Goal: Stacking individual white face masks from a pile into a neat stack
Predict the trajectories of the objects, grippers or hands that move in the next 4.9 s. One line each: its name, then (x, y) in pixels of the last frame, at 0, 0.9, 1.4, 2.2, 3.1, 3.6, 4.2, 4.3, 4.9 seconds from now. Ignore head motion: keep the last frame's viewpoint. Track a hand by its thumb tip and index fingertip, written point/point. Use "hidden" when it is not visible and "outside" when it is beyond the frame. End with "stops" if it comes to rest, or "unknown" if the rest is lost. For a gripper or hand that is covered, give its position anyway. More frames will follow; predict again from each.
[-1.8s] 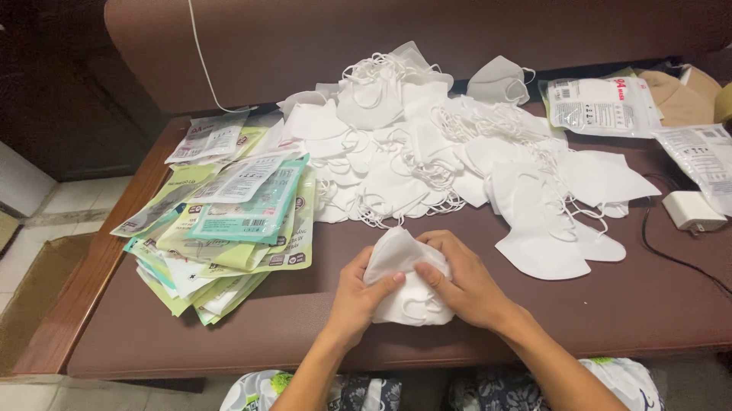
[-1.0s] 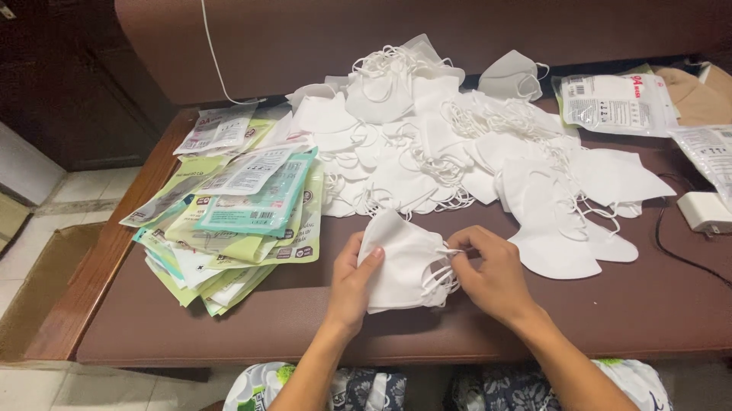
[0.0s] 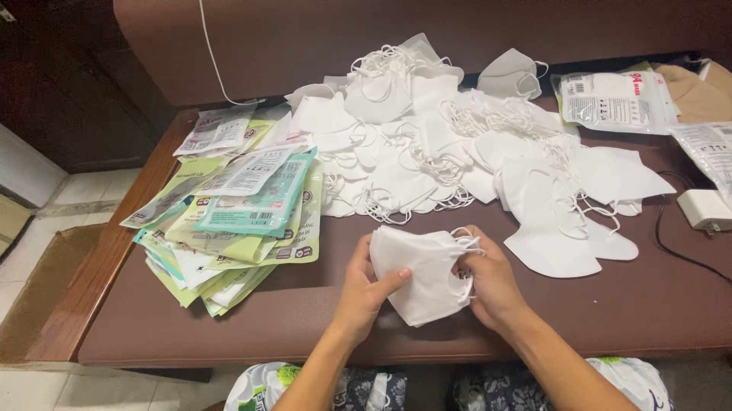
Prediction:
stack of white face masks: (421, 274) (419, 269) (413, 270) (389, 259) (397, 268) (402, 270) (398, 278) (394, 276) (400, 268)
white folded face mask: (544, 203) (544, 203) (544, 203) (542, 179) (444, 246) stops
left hand: (407, 270)/(393, 238) (413, 277)/(409, 254) (398, 259)/(394, 243) (372, 248)/(370, 239) (381, 250)/(387, 237) (386, 254)/(391, 239) (389, 258)/(393, 243) (387, 256)/(390, 240) (378, 253)/(379, 236)
right hand: (452, 261)/(458, 248) (449, 267)/(435, 250) (447, 248)/(451, 230) (545, 184)/(547, 184) (419, 269)/(432, 257) (415, 269)/(432, 247) (403, 296)/(412, 290) (416, 293)/(414, 285) (433, 276)/(444, 278)

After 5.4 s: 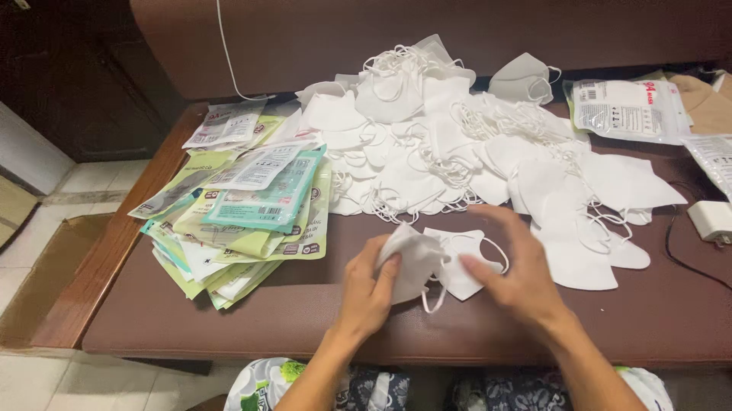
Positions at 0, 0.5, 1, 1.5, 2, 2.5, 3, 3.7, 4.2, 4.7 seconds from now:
stack of white face masks: (412, 263) (420, 273) (416, 276) (353, 234) (386, 247) (420, 273) (428, 270) (429, 285) (326, 224) (326, 222)
white folded face mask: (460, 259) (460, 259) (460, 259) (458, 260) (463, 309) (428, 272) hidden hidden hidden hidden
left hand: (394, 254)/(401, 241) (409, 269)/(412, 258) (411, 274)/(412, 267) (343, 232)/(342, 231) (379, 248)/(379, 252) (427, 277)/(420, 260) (417, 282)/(424, 262) (434, 287)/(432, 283) (321, 222)/(322, 225) (316, 220)/(318, 226)
right hand: (458, 266)/(467, 211) (426, 288)/(435, 271) (430, 282)/(432, 264) (450, 261)/(459, 222) (483, 287)/(472, 288) (436, 264)/(433, 260) (451, 283)/(438, 239) (434, 296)/(448, 286) (397, 210)/(410, 181) (424, 187)/(431, 178)

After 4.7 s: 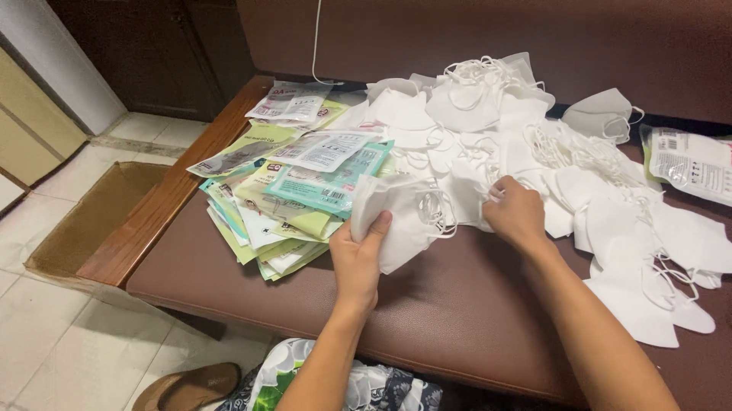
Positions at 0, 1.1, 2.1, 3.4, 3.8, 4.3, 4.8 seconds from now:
stack of white face masks: (396, 219) (409, 229) (463, 268) (448, 252) (450, 263) (450, 259) (490, 278)
white folded face mask: (470, 196) (484, 251) (478, 295) hidden hidden hidden hidden
white folded face mask: hidden (509, 237) (529, 252) (529, 252) (506, 249) (597, 304) (517, 282)
left hand: (387, 215)/(386, 221) (403, 225)/(400, 230) (455, 257)/(454, 264) (450, 260)/(446, 240) (447, 265)/(441, 249) (439, 258)/(439, 238) (488, 282)/(474, 259)
right hand: (486, 204)/(494, 197) (500, 279)/(498, 264) (503, 287)/(520, 285) (552, 255)/(561, 243) (492, 290)/(490, 259) (618, 262)/(624, 266) (530, 262)/(528, 254)

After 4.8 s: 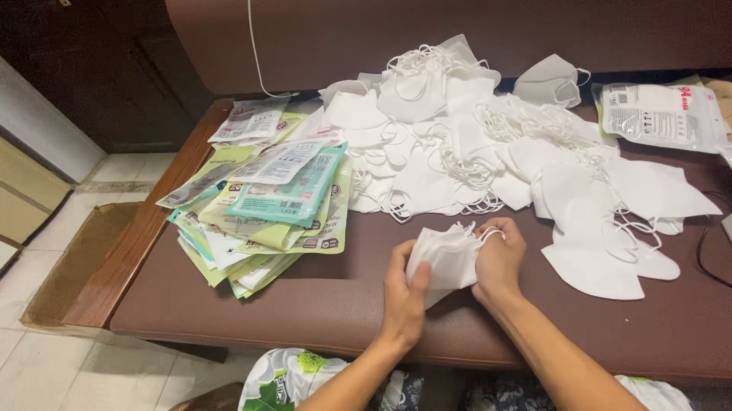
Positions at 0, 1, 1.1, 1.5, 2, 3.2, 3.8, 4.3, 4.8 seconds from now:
stack of white face masks: (445, 259) (433, 260) (435, 261) (428, 256) (436, 267) (422, 273) (440, 263) (447, 273) (444, 260)
left hand: (429, 264)/(423, 243) (439, 265)/(430, 247) (436, 270)/(430, 250) (431, 261)/(421, 243) (434, 260)/(423, 241) (390, 238)/(407, 241) (425, 272)/(436, 246) (421, 281)/(434, 247) (441, 283)/(433, 236)
right hand: (487, 237)/(483, 230) (451, 284)/(440, 214) (450, 285)/(443, 213) (441, 270)/(441, 224) (457, 258)/(455, 245) (435, 298)/(428, 297) (435, 275)/(453, 219) (442, 271)/(446, 251) (439, 272)/(446, 224)

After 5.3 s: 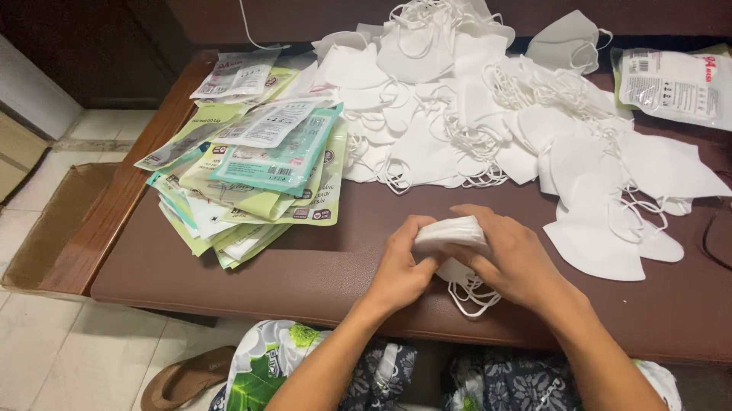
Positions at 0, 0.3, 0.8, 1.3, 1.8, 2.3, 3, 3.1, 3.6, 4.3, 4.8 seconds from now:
stack of white face masks: (451, 245) (448, 253) (459, 235) (448, 264) (481, 235) (486, 230) (443, 258) (437, 263) (421, 274) (417, 245) (406, 250)
left hand: (442, 257)/(441, 226) (437, 271)/(444, 208) (429, 229)/(416, 206) (443, 246)/(440, 227) (430, 265)/(435, 220) (407, 245)/(416, 202) (415, 234)/(419, 203) (417, 233)/(425, 226) (384, 241)/(403, 254) (392, 158)/(405, 204) (381, 153)/(401, 201)
right hand: (449, 252)/(457, 213) (444, 257)/(449, 230) (472, 232)/(482, 215) (460, 268)/(461, 214) (493, 229)/(496, 219) (506, 211)/(505, 210) (455, 259)/(458, 242) (444, 267)/(447, 249) (424, 289)/(422, 267) (441, 236)/(425, 220) (442, 219)/(438, 193)

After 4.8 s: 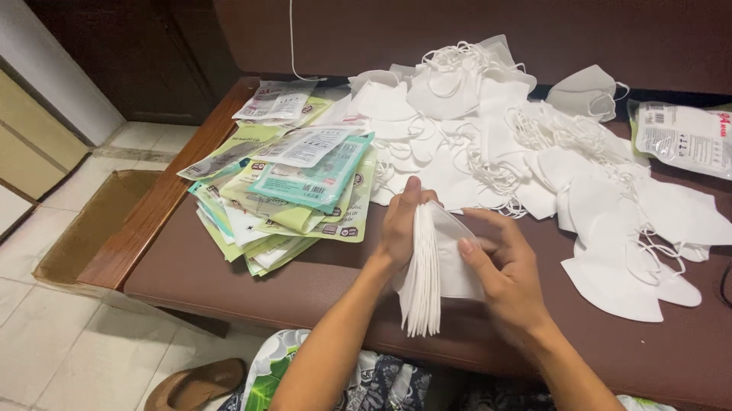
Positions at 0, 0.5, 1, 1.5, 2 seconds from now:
right hand: (466, 242)/(463, 218) (444, 268)/(444, 264) (458, 257)/(457, 245) (448, 270)/(443, 261) (459, 261)/(450, 263)

